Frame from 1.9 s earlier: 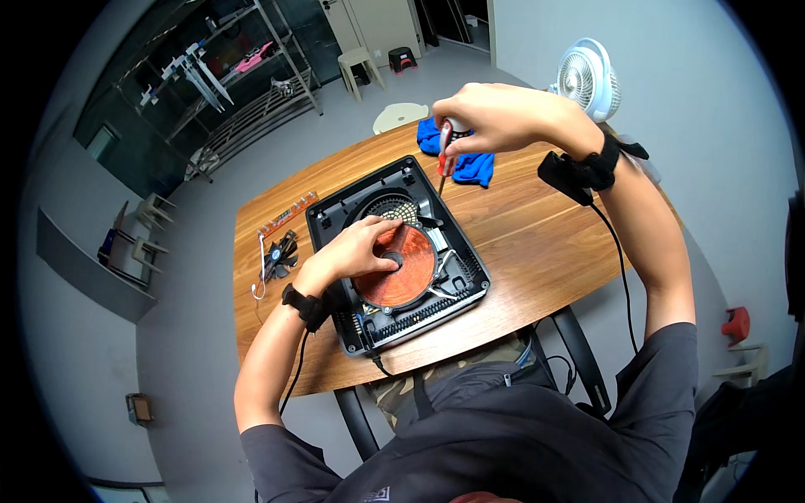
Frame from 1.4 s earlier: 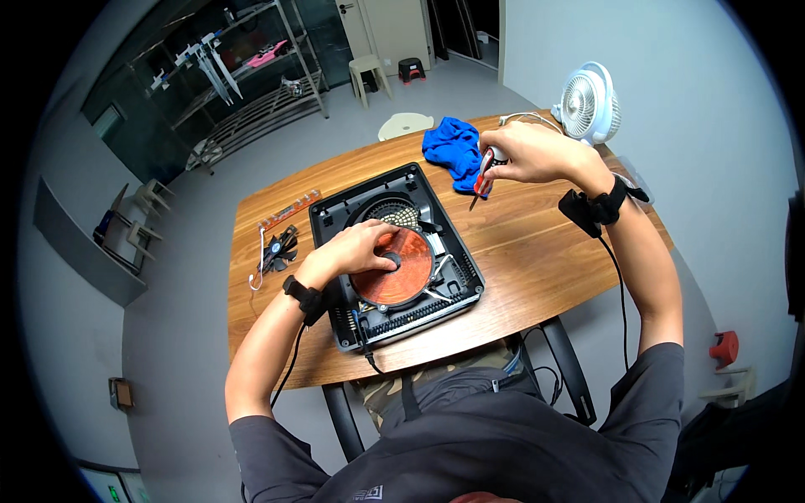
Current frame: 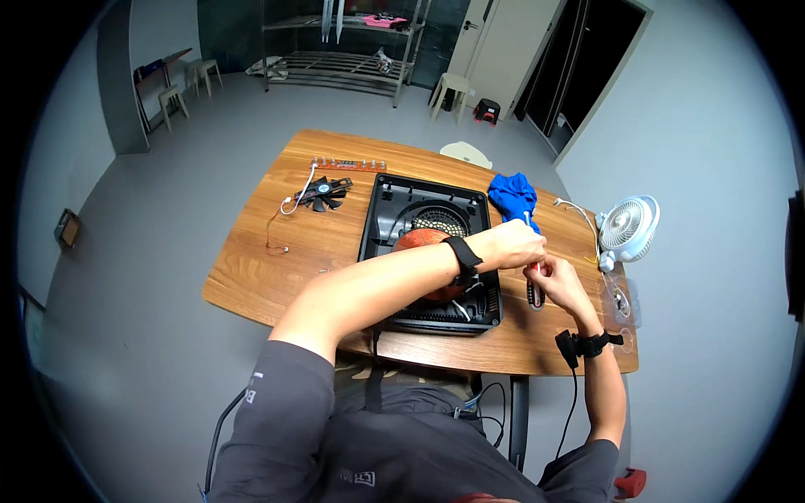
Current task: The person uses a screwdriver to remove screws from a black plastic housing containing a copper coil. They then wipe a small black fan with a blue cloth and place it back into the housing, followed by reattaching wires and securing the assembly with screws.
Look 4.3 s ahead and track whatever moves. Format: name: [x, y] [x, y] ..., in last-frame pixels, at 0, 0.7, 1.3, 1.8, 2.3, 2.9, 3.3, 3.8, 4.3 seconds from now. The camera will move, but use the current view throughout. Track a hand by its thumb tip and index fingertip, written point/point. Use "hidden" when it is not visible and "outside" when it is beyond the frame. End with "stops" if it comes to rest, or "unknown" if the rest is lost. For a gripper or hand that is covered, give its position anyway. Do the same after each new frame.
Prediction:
red and white screwdriver: [535, 273] [531, 279] [522, 284] stops
small black cooling fan: [324, 191] [324, 191] [324, 191] [324, 191] [326, 191] [323, 188] [323, 172] [350, 168] [405, 177]
left hand: [529, 256]/[530, 255] [374, 214]/[380, 205] [365, 242]/[371, 231] [346, 218]/[357, 206] [314, 197]/[318, 186] [312, 193]/[314, 181] [314, 180]/[315, 171] [339, 172]/[349, 162] [389, 181]/[398, 169]
right hand: [526, 270]/[534, 274] [523, 279]/[529, 288] [512, 277]/[525, 292] [512, 276]/[527, 290] [521, 265]/[531, 275] [518, 273]/[525, 285] [517, 271]/[525, 284] [523, 267]/[533, 279] [510, 232]/[521, 233]

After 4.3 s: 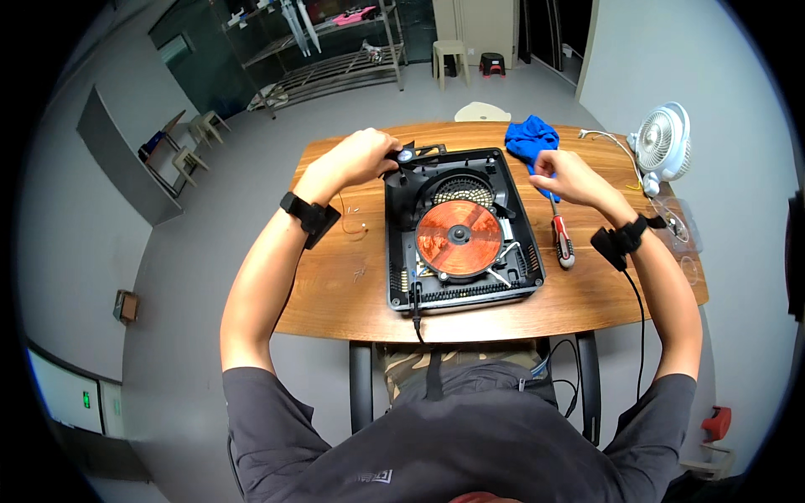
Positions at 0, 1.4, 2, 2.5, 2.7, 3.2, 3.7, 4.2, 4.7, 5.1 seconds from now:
small black cooling fan: [405, 158] [465, 179] [453, 154] [463, 137] [475, 140] [471, 179] [466, 217] [464, 222] [467, 206] [467, 212]
blue cloth: [531, 143] [531, 143] [531, 152] [529, 145] [515, 166] [530, 192] [518, 176] [512, 189] [520, 183] [520, 186]
left hand: [391, 168]/[396, 153] [448, 193]/[449, 176] [440, 169]/[445, 141] [450, 160]/[461, 122] [458, 163]/[471, 126] [454, 195]/[475, 158] [442, 231]/[470, 195] [443, 226]/[462, 187] [455, 218]/[457, 176] [449, 221]/[455, 182]
right hand: [532, 180]/[544, 177] [492, 189]/[490, 176] [532, 167]/[537, 148] [531, 118]/[538, 115] [521, 126]/[524, 129] [515, 150]/[506, 159] [485, 204]/[491, 193] [507, 172]/[504, 180] [491, 182]/[493, 182] [484, 198]/[469, 184]

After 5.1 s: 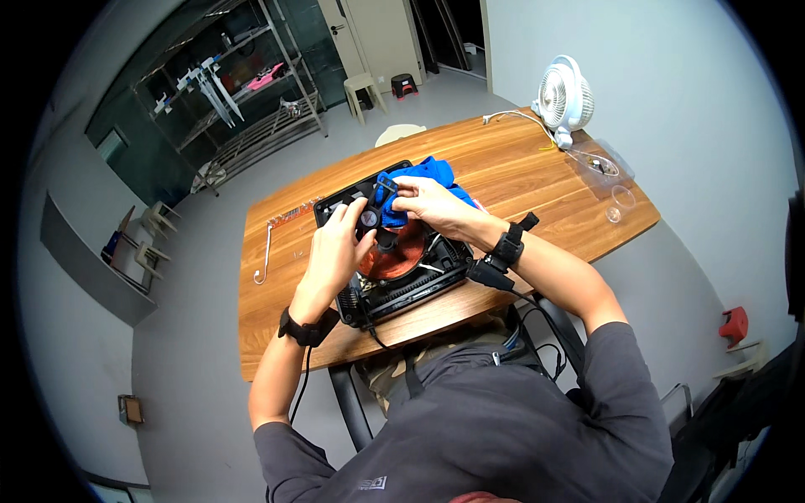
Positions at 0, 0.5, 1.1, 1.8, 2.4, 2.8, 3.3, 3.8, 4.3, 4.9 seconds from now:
small black cooling fan: [371, 219] [372, 218] [364, 212] [371, 212] [356, 207] [360, 207] [357, 204] [366, 196] [352, 185] [352, 189]
blue cloth: [420, 184] [426, 183] [419, 185] [415, 186] [418, 186] [413, 192] [405, 190] [420, 177] [415, 189] [409, 194]
left hand: [370, 235]/[363, 200] [373, 231]/[362, 196] [369, 222]/[353, 192] [376, 224]/[357, 199] [363, 215]/[341, 197] [368, 217]/[348, 193] [364, 211]/[342, 196] [375, 205]/[359, 191] [358, 190]/[344, 181] [358, 195]/[343, 186]
right hand: [391, 205]/[377, 198] [393, 187]/[387, 192] [385, 200]/[381, 188] [389, 194]/[392, 199] [377, 209]/[381, 214] [378, 215]/[379, 217] [400, 169]/[394, 179] [379, 175]/[358, 186] [385, 188]/[364, 199] [380, 210]/[378, 213]

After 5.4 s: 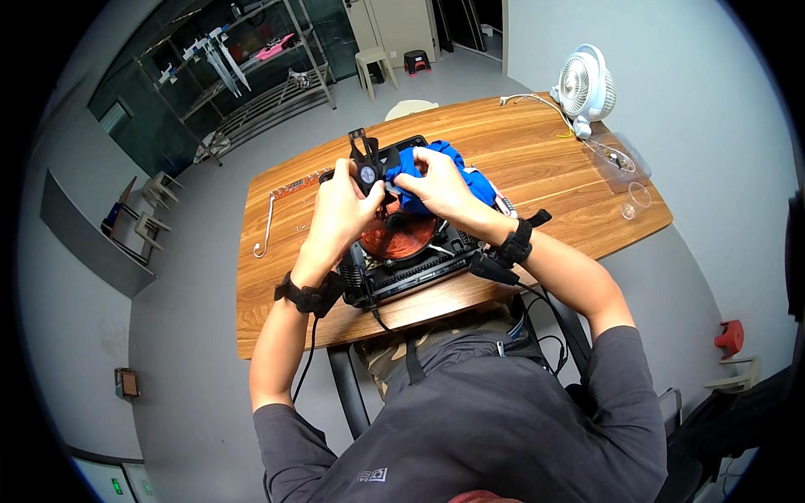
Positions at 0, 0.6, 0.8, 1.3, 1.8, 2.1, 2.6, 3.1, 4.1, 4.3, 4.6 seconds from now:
small black cooling fan: [369, 175] [374, 177] [378, 183] [362, 168] [349, 168] [358, 163] [368, 166] [361, 161] [378, 172] stops
blue cloth: [440, 170] [445, 172] [435, 172] [416, 178] [433, 164] [416, 176] [433, 177] [422, 178] [425, 175] [428, 180] [432, 177]
left hand: [380, 185]/[357, 173] [383, 190]/[361, 174] [381, 197]/[364, 184] [370, 181]/[350, 187] [358, 181]/[341, 191] [367, 176]/[348, 183] [377, 181]/[356, 186] [369, 172]/[351, 179] [374, 190]/[352, 181] [382, 188]/[362, 151] [383, 190]/[367, 139]
right hand: [395, 177]/[395, 170] [392, 186]/[394, 178] [400, 186]/[400, 182] [407, 164]/[409, 178] [428, 130]/[415, 143] [391, 169]/[389, 177] [387, 179]/[391, 181] [396, 174]/[397, 177] [401, 159]/[404, 164] [405, 158]/[401, 161] [405, 151]/[399, 154]

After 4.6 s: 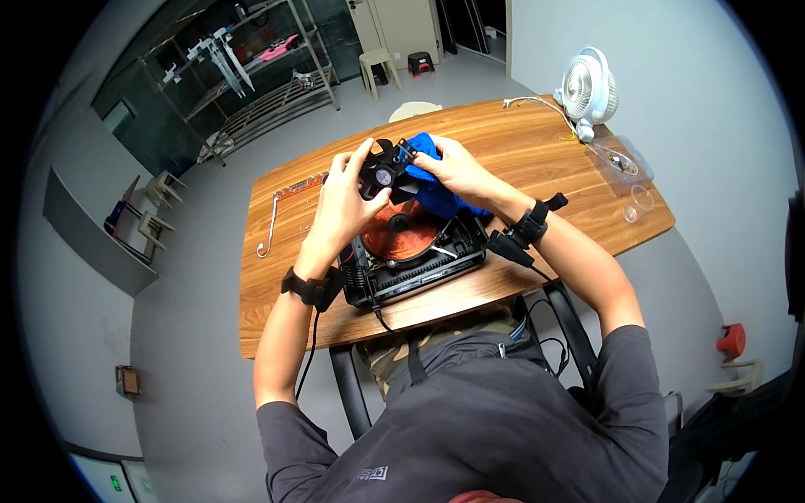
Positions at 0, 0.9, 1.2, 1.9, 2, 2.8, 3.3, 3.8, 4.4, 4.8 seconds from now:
small black cooling fan: [385, 176] [382, 173] [388, 173] [387, 180] [390, 183] [383, 178] [390, 174] [374, 166] [397, 169] [362, 162]
blue cloth: [434, 180] [421, 167] [429, 172] [427, 181] [430, 184] [437, 177] [432, 184] [435, 172] [437, 185] [463, 128]
left hand: [385, 192]/[370, 142] [385, 186]/[360, 148] [383, 185]/[366, 150] [365, 174]/[363, 167] [370, 176]/[367, 167] [360, 175]/[359, 168] [369, 172]/[368, 166] [355, 171]/[358, 167] [374, 169]/[374, 167] [338, 169]/[345, 162]
right hand: [408, 154]/[402, 156] [399, 174]/[403, 152] [405, 171]/[403, 151] [415, 172]/[399, 165] [414, 179]/[399, 166] [424, 163]/[414, 156] [408, 185]/[402, 180] [428, 153]/[413, 156] [425, 138]/[404, 150] [500, 45]/[484, 51]

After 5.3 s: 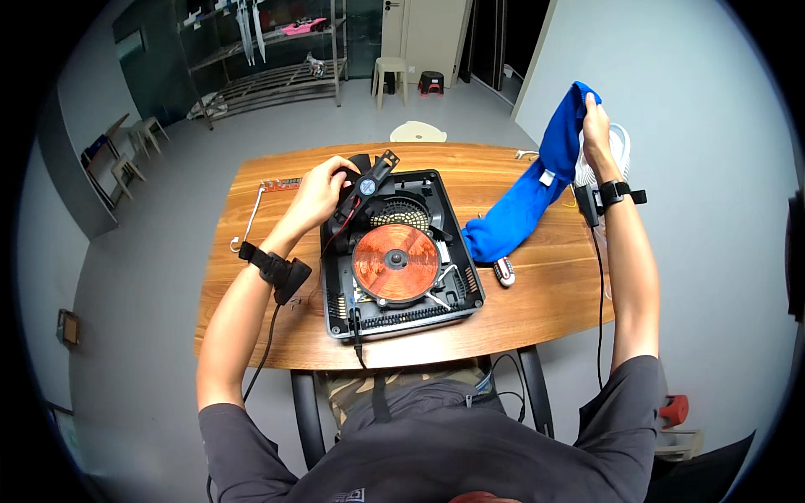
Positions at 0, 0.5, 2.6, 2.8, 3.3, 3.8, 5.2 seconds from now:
small black cooling fan: [366, 187] [371, 191] [398, 209] [398, 210] [399, 214] [398, 218] [395, 220]
blue cloth: [533, 189] [501, 193] [484, 179] stops
left hand: [340, 173]/[350, 171] [346, 177]/[355, 175] [384, 192]/[389, 195] [383, 197]/[388, 195] [368, 221]/[371, 204] [363, 234]/[362, 218] [339, 230]/[338, 225]
right hand: [588, 92]/[575, 99] [517, 132]/[516, 134] [425, 214]/[420, 196] [426, 215]/[422, 198] [431, 219]/[425, 202] [431, 220]/[424, 207] [430, 225]/[422, 213]

